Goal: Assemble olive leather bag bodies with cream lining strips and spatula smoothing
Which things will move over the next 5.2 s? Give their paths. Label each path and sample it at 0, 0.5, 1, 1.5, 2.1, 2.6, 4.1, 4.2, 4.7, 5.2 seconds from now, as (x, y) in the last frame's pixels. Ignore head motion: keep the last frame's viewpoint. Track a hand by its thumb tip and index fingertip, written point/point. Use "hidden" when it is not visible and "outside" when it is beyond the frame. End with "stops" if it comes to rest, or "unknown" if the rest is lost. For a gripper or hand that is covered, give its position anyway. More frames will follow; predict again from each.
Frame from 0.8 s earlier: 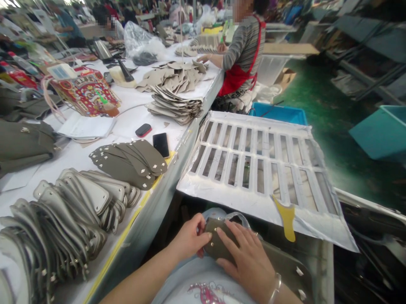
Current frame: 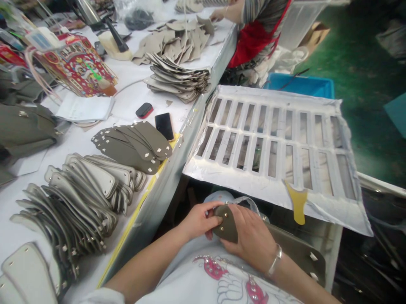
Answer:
olive leather bag panel with metal studs: (261, 239) (263, 242) (265, 240) (265, 242) (267, 245) (272, 249) (274, 249) (273, 249) (270, 249) (265, 246)
left hand: (221, 220)/(226, 206) (221, 221)/(225, 208) (223, 222)/(229, 209) (225, 221)/(231, 210) (225, 219)/(230, 210) (244, 257)/(259, 224) (278, 279)/(270, 232) (279, 258)/(267, 232) (249, 224)/(248, 219) (232, 222)/(234, 209)
right hand: (226, 232)/(226, 209) (245, 251)/(248, 219) (252, 256)/(254, 220) (251, 257)/(253, 221) (235, 222)/(240, 220) (275, 273)/(276, 229) (281, 250)/(282, 241) (282, 247)/(282, 241) (317, 261)/(303, 240) (285, 250)/(282, 232)

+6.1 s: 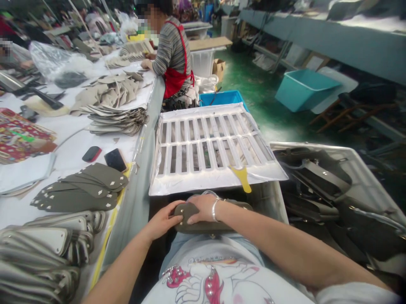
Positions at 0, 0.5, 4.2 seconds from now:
olive leather bag panel with metal studs: (211, 218) (220, 218) (214, 225)
left hand: (182, 217)/(184, 203) (209, 226)/(209, 199) (105, 252)/(96, 234)
right hand: (191, 222)/(192, 204) (259, 208)/(248, 203) (231, 241)/(235, 212)

